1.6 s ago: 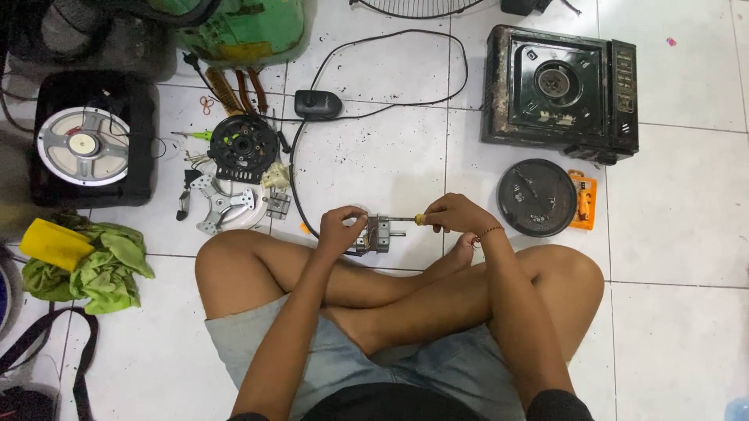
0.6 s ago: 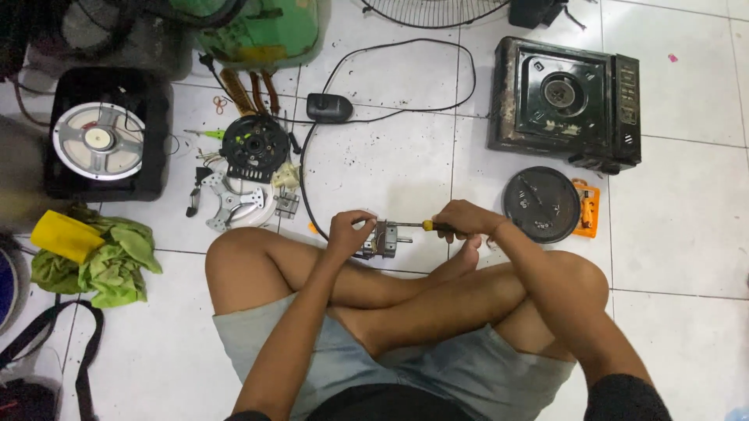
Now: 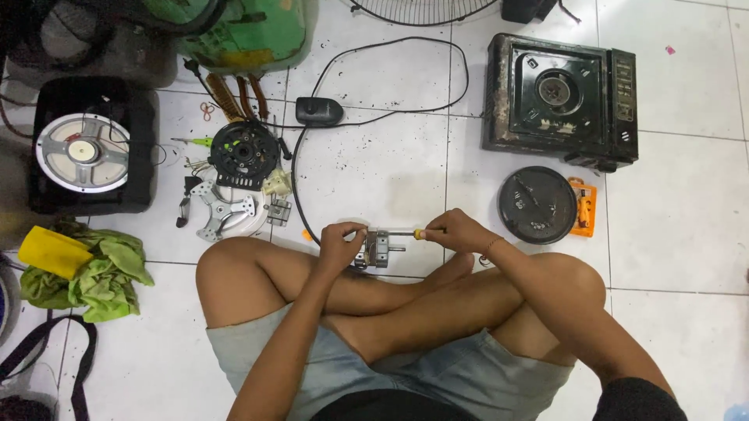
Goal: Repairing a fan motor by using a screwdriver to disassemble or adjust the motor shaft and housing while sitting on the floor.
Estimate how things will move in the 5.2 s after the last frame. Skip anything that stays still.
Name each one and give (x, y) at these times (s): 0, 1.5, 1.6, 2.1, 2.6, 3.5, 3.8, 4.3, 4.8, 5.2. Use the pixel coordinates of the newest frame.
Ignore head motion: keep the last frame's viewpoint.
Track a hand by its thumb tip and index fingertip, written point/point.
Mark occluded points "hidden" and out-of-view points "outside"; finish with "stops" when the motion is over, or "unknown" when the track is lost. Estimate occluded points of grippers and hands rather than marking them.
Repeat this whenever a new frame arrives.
right hand: (421, 234)/(429, 240) (428, 221)/(425, 223) (428, 220)/(425, 222) (425, 229)/(423, 230) (427, 216)/(434, 230) (425, 216)/(432, 231) (426, 219)/(435, 235) (425, 220)/(430, 235) (426, 229)/(429, 239) (422, 236)/(423, 221)

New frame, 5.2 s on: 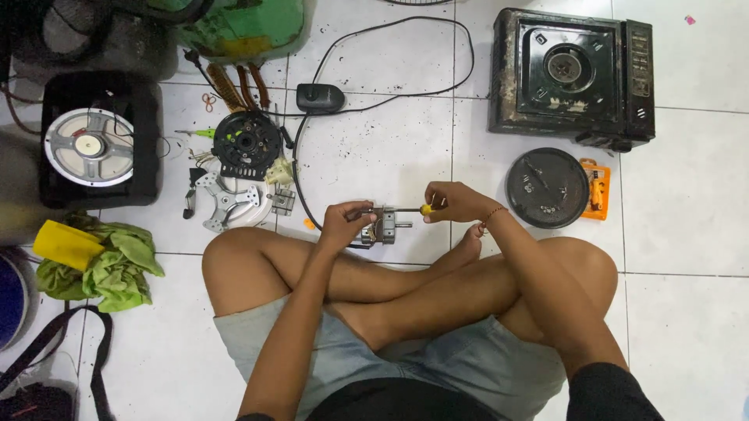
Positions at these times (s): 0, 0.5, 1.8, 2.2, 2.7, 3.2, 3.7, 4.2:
left hand: (376, 218)/(372, 206) (370, 218)/(371, 207) (358, 210)/(358, 209) (362, 212)/(364, 206) (353, 211)/(357, 204) (363, 211)/(363, 203) (355, 211)/(356, 201) (368, 212)/(365, 203)
right hand: (427, 221)/(429, 206) (432, 226)/(432, 214) (398, 210)/(396, 210) (394, 214)/(392, 213) (384, 210)/(386, 211) (396, 224)/(396, 223) (398, 219)/(401, 220) (380, 208)/(377, 206)

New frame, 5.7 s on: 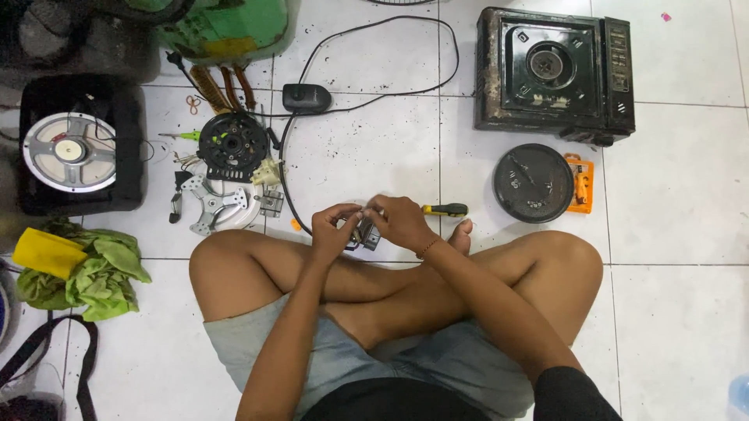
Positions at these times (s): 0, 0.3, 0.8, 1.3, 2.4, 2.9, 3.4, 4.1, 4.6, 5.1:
yellow and black screwdriver: (429, 209) (429, 209) (429, 209) (429, 209) (429, 209) (430, 198) (416, 225) stops
metal fan motor: (366, 232) (369, 232) (367, 234) (369, 232) (366, 228) (366, 224) (368, 218) (367, 214) (369, 215) (366, 209)
small dark wrench: (341, 222) (342, 223) (341, 223) (343, 223) hidden hidden hidden (354, 235) (354, 235) (347, 228)
left hand: (360, 215)/(360, 208) (361, 216)/(360, 207) (359, 215)/(360, 208) (365, 218)/(362, 209) (375, 256)/(366, 201) (368, 249)/(363, 205) (362, 221)/(340, 193) (358, 233)/(361, 229) (358, 235)/(359, 231) (357, 226)/(357, 223)
right hand: (369, 211)/(370, 209) (371, 205)/(381, 218) (368, 218)/(372, 206) (378, 216)/(377, 215) (514, 160)/(511, 160) (434, 208)/(431, 197) (417, 232)/(416, 225) (418, 231)/(415, 225) (418, 231)/(416, 228) (414, 230)/(424, 237)

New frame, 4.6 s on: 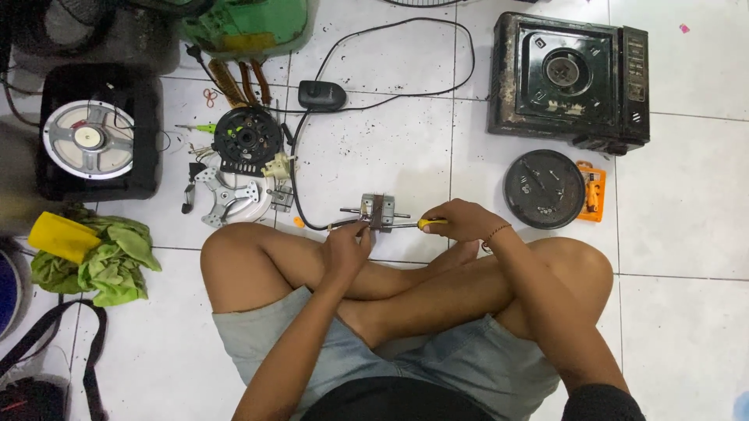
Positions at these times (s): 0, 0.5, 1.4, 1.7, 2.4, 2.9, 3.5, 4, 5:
small dark wrench: (362, 232) (355, 224) stops
right hand: (426, 229)/(424, 226) (421, 228)/(431, 236) (423, 222)/(424, 212) (424, 210)/(430, 227) (425, 219)/(424, 213) (424, 218)/(431, 219) (423, 204)/(433, 224) (427, 206)/(432, 225) (425, 226)/(434, 219)

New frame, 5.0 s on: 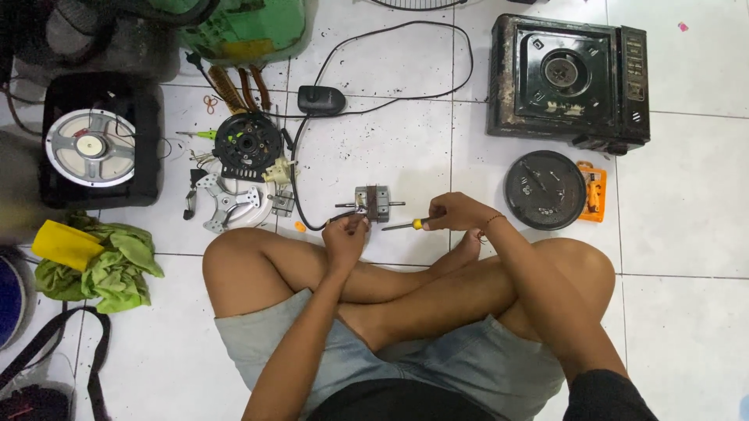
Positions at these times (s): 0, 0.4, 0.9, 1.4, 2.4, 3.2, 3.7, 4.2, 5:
yellow and black screwdriver: (419, 223) (423, 226) (422, 213) (423, 213) (421, 217) (422, 215) (424, 218) (441, 232) (441, 232)
right hand: (426, 228)/(435, 221) (428, 228)/(433, 224) (426, 214)/(430, 215) (424, 215)/(430, 215) (430, 210)/(433, 224) (427, 222)/(431, 215) (429, 231)/(425, 214) (390, 215)/(392, 178) (386, 221)/(387, 187)

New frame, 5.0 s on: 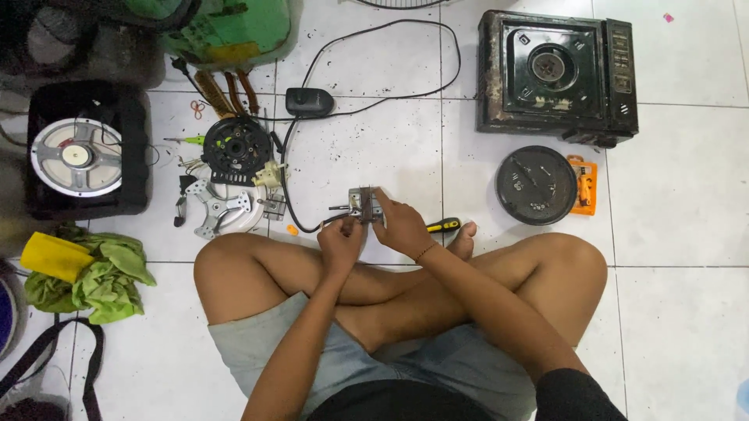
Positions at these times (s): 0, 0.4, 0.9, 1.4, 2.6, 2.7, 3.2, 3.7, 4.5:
left hand: (356, 224)/(355, 227) (357, 228)/(357, 224) (362, 226)/(359, 221) (360, 225)/(359, 221) (372, 240)/(369, 228) stops
right hand: (378, 222)/(378, 188) (377, 223)/(379, 189) (385, 215)/(376, 197) (402, 224)/(400, 223) (385, 247)/(382, 240) (386, 242)/(383, 236) (382, 241)/(377, 236) (380, 233)/(384, 239) (381, 241)/(385, 240)

